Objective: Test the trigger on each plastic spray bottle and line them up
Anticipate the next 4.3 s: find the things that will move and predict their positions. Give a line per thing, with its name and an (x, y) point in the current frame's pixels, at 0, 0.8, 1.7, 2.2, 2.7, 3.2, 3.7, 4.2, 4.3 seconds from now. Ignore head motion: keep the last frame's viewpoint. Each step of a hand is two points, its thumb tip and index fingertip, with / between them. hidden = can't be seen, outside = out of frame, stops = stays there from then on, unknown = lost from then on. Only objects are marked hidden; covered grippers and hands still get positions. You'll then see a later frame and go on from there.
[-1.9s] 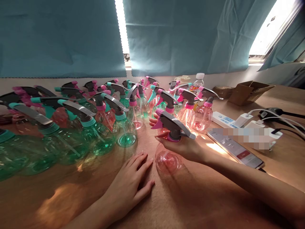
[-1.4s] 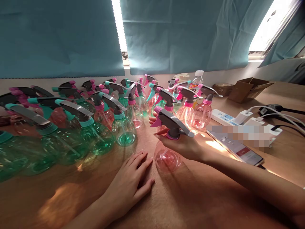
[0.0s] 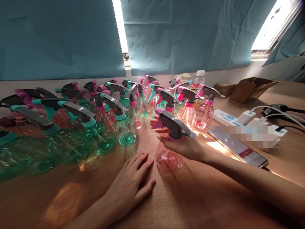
right hand: (159, 138)/(151, 117) (155, 142)/(153, 125) (158, 141)/(156, 133) (159, 142)/(151, 119) (160, 140)/(153, 131) (163, 142)/(156, 135) (164, 141)/(157, 139) (159, 141)/(155, 131) (156, 141)/(159, 133)

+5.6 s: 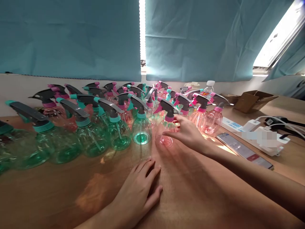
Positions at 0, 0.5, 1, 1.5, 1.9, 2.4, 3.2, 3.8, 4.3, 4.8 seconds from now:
pink spray bottle: (168, 127) (164, 121) stops
pink spray bottle: (184, 111) (184, 111) (184, 111) (184, 111) (181, 117) (198, 136) (205, 159) (195, 140) stops
left hand: (159, 187)/(162, 169) (158, 186)/(162, 168) (158, 185)/(163, 168) (159, 180)/(164, 166) (167, 163)/(170, 155) (186, 157)/(180, 138) (205, 183)/(195, 144) (170, 166)/(168, 152) stops
right hand: (163, 133)/(169, 121) (158, 127)/(164, 114) (160, 126)/(165, 112) (190, 119)/(192, 114) (175, 116)/(181, 109) (192, 139)/(192, 130) (193, 156)/(184, 127) (183, 128)/(177, 117) (183, 129)/(177, 124) (183, 127)/(184, 130)

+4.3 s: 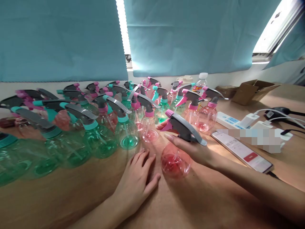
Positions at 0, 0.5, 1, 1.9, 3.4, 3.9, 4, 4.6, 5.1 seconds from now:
right hand: (166, 136)/(160, 130) (165, 135)/(168, 137) (164, 136)/(164, 135) (164, 145)/(158, 128) (172, 144)/(164, 135) (176, 145)/(174, 140) (177, 146)/(178, 141) (172, 143)/(164, 130) (172, 144)/(159, 125)

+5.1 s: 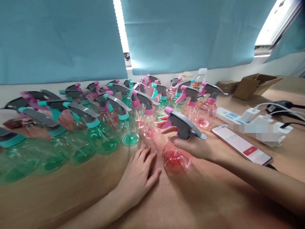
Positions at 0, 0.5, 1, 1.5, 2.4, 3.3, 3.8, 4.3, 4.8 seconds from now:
right hand: (171, 139)/(158, 121) (171, 139)/(161, 128) (170, 139)/(158, 123) (171, 139)/(160, 123) (176, 139)/(166, 129) (174, 138)/(169, 128) (169, 136)/(163, 120) (166, 139)/(155, 119) (166, 137)/(157, 122)

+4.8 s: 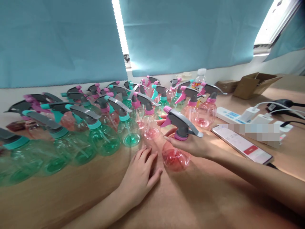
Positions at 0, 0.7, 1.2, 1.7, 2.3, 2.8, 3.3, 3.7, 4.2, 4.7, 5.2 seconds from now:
right hand: (167, 137)/(158, 123) (171, 140)/(163, 129) (172, 141)/(168, 133) (171, 139)/(162, 124) (170, 137)/(163, 130) (168, 138)/(162, 129) (171, 138)/(164, 132) (173, 139)/(166, 133) unknown

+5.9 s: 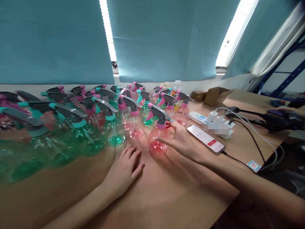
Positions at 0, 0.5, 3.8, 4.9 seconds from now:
pink spray bottle: (159, 132) (154, 119) (153, 108) (153, 108)
pink spray bottle: (169, 110) (169, 110) (165, 143) hidden
left hand: (142, 162)/(142, 153) (142, 163)/(142, 153) (137, 170)/(135, 148) (137, 170)/(138, 153)
right hand: (157, 138)/(162, 125) (151, 122)/(156, 112) (154, 129)/(149, 120) unknown

